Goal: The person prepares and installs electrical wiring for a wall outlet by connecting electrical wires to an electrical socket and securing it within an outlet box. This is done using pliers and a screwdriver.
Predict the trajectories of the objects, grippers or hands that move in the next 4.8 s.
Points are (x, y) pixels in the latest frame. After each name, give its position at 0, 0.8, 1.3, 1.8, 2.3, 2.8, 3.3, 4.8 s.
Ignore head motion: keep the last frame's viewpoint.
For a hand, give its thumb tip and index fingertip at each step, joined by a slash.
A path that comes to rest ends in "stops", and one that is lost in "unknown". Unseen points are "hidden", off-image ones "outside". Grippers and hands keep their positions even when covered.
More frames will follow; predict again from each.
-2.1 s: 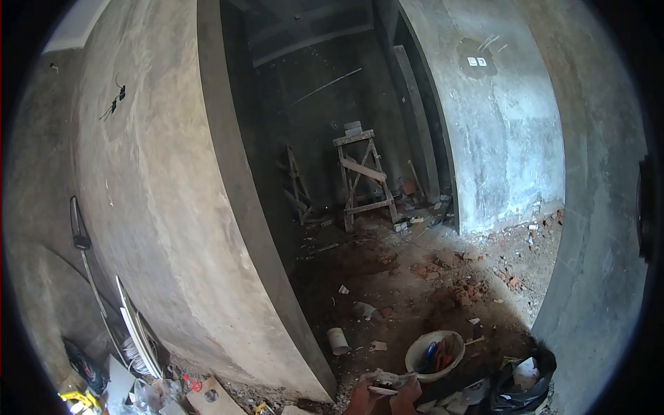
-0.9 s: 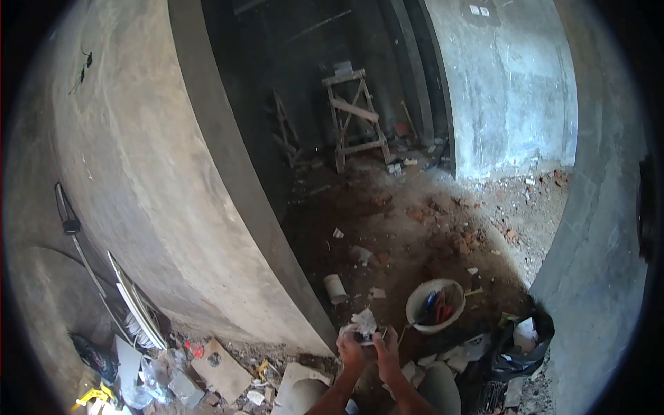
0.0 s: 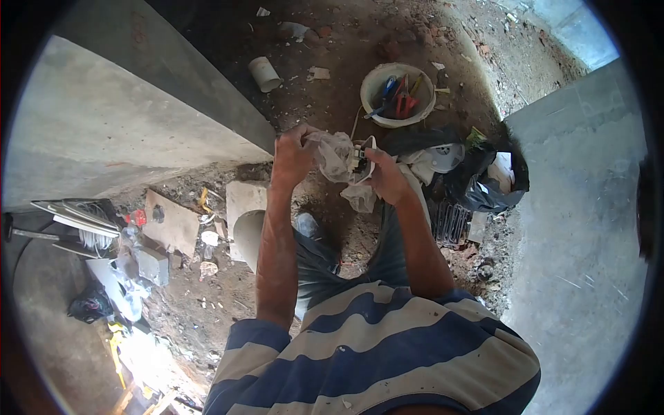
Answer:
clear plastic wrapper: (332, 156) (333, 221) hidden hidden hidden hidden hidden (326, 209)
electrical socket mechanism: (360, 159) (442, 113) hidden hidden hidden hidden hidden hidden
square white socket faceplate: (369, 161) (446, 118) hidden hidden hidden hidden hidden hidden
left hand: (314, 142)/(315, 134) (291, 181)/(289, 186) unknown
right hand: (368, 147)/(351, 147) (477, 97)/(410, 89) unknown

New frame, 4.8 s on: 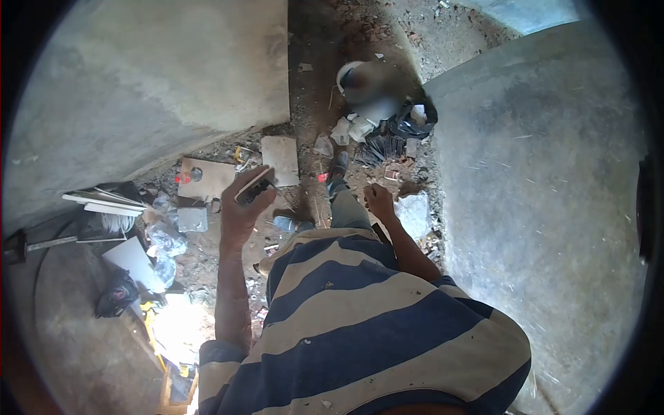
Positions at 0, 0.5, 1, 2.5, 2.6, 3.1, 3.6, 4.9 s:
electrical socket mechanism: (255, 189) hidden hidden (97, 36) (141, 78) (267, 321) (262, 357) (207, 314)
square white socket faceplate: (252, 185) hidden hidden (93, 29) (136, 71) (258, 324) (254, 360) (203, 312)
blue screwdriver: (349, 78) (349, 78) (349, 78) (365, 6) (371, 3) (328, 282) (290, 335) (207, 216)
left hand: (273, 192)/(266, 170) outside outside (108, 19)/(75, 43) (122, 74)/(109, 72) (251, 343)/(230, 299) (250, 375)/(229, 342) (190, 333)/(180, 293)
right hand: (365, 188)/(366, 194) (369, 124)/(369, 130) (354, 81)/(353, 81) (382, 7)/(361, 3) (389, 6)/outside (345, 285)/(318, 279) (304, 338)/(279, 337) (210, 211)/(201, 213)

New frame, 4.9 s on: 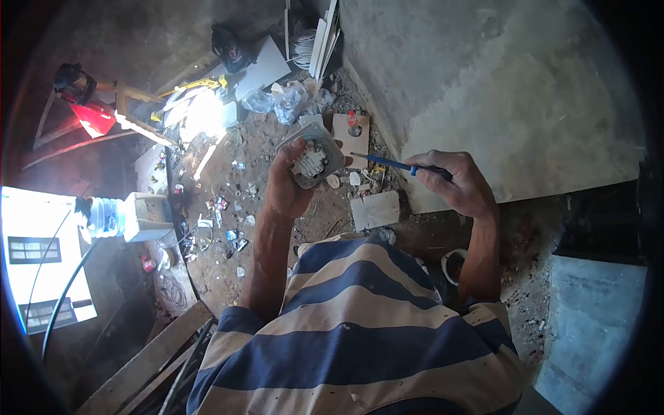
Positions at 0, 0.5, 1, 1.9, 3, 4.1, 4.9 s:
electrical socket mechanism: (310, 160) (262, 157) (221, 181) (292, 158) (377, 154) (294, 92) (343, 155)
square white socket faceplate: (312, 156) (263, 159) (218, 179) (287, 156) (376, 149) (296, 92) (335, 150)
blue screwdriver: (409, 168) (303, 218) (255, 229) (332, 204) (424, 202) (338, 129) (358, 154)
left hand: (295, 140)/(326, 134) (239, 153)/(267, 139) (206, 179)/(219, 160) (268, 163)/(275, 142) (348, 141)/(364, 122) (275, 81)/(302, 73) (313, 136)/(341, 134)
right hand: (420, 173)/(411, 163) (311, 225)/(310, 210) (260, 233)/(267, 223) (342, 210)/(341, 201) (430, 209)/(424, 200) (343, 138)/(341, 133) (332, 164)/(355, 155)

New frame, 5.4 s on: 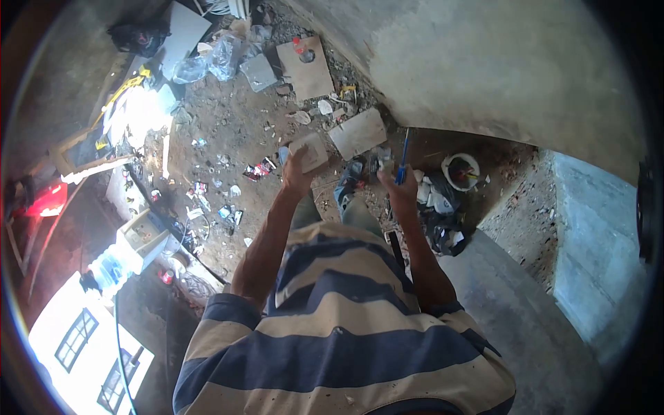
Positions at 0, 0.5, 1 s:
electrical socket mechanism: (388, 169) (364, 189) (376, 178)
square white socket faceplate: (308, 151) (344, 137) (362, 127)
blue screwdriver: (402, 166) (375, 190) (386, 180)
left hand: (305, 153)/(311, 143) (345, 134)/(345, 134) (361, 131)/(366, 123)
right hand: (381, 173)/(390, 171) (362, 188)/(369, 191) (374, 176)/(380, 180)

